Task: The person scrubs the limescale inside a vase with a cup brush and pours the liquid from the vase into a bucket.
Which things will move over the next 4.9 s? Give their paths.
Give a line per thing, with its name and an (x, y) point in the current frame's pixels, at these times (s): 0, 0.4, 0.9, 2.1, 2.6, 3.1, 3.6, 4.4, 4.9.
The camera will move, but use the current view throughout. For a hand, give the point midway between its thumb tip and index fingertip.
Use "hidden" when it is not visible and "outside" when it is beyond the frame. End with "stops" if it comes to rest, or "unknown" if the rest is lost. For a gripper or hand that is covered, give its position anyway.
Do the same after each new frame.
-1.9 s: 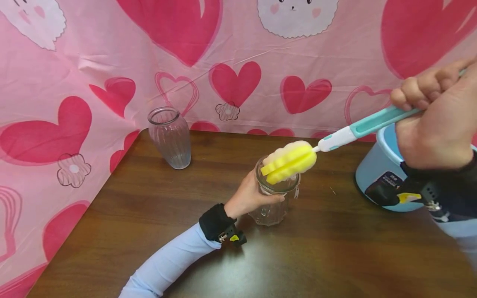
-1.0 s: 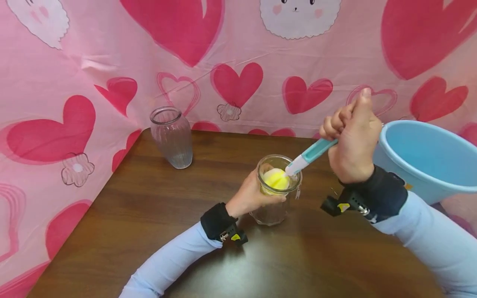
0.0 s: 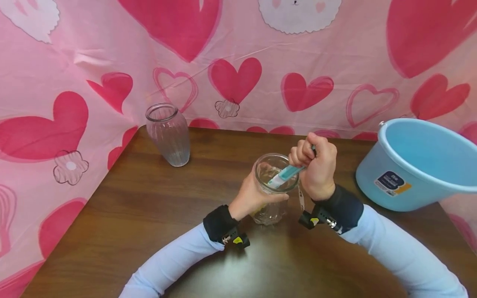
teal-handled cup brush with yellow sponge head: (281, 177) (289, 171) (300, 165) (277, 179) (279, 170) (269, 169) (269, 171) (272, 173) (283, 153)
right hand: (314, 147) (333, 137) (365, 137) (291, 167) (284, 153) (240, 138) (249, 147) (258, 146) (285, 94)

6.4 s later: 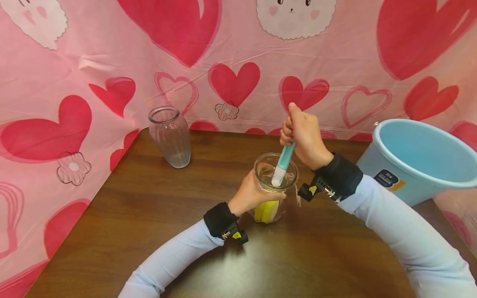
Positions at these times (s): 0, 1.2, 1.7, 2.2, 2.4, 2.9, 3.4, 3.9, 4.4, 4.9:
teal-handled cup brush with yellow sponge head: (282, 168) (299, 153) (302, 154) (289, 168) (283, 170) (278, 171) (287, 167) (296, 162) (276, 172) (272, 176)
right hand: (292, 116) (332, 96) (347, 103) (328, 132) (318, 136) (307, 141) (323, 137) (345, 140) (293, 166) (281, 168)

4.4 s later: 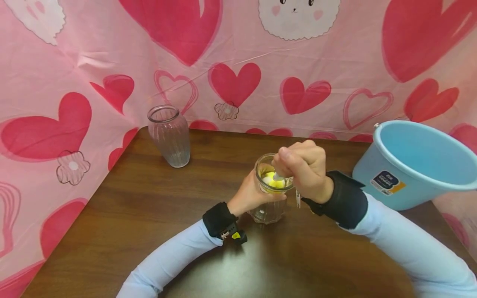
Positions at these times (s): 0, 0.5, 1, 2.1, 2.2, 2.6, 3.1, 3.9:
teal-handled cup brush with yellow sponge head: (279, 175) (273, 178) (276, 175) (271, 152) (272, 153) (275, 163) (277, 172) (285, 157)
right hand: (296, 168) (283, 170) (280, 162) (254, 103) (255, 105) (263, 119) (269, 133) (289, 104)

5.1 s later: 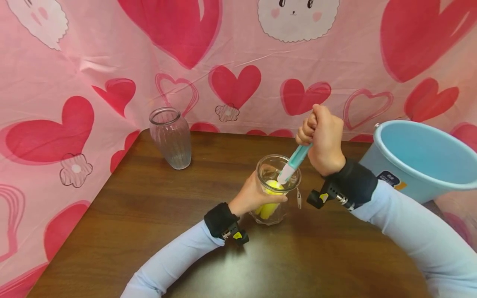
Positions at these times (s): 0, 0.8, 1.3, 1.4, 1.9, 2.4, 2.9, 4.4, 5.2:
teal-handled cup brush with yellow sponge head: (291, 166) (285, 175) (303, 161) (308, 158) (303, 164) (287, 174) (281, 177) (271, 178) (271, 188)
right hand: (318, 117) (309, 132) (348, 110) (355, 107) (357, 129) (311, 154) (302, 163) (259, 163) (258, 178)

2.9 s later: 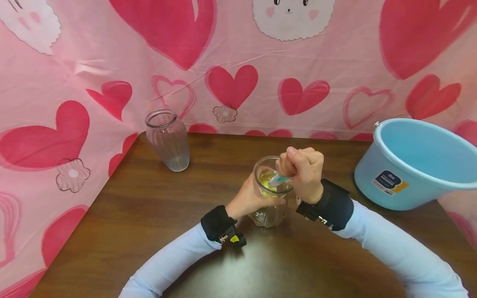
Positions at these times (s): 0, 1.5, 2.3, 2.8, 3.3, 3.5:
teal-handled cup brush with yellow sponge head: (277, 180) (265, 181) (266, 191) (273, 180) (273, 157) (275, 147)
right hand: (298, 165) (252, 167) (253, 181) (258, 162) (254, 112) (259, 86)

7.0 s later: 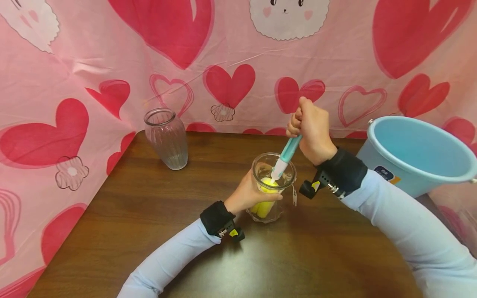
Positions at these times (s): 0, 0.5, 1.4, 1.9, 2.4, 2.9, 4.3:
teal-handled cup brush with yellow sponge head: (283, 161) (281, 170) (293, 163) (302, 156) (291, 166) (277, 175) (275, 169)
right hand: (304, 109) (303, 123) (327, 116) (349, 104) (329, 144) (292, 163) (276, 152)

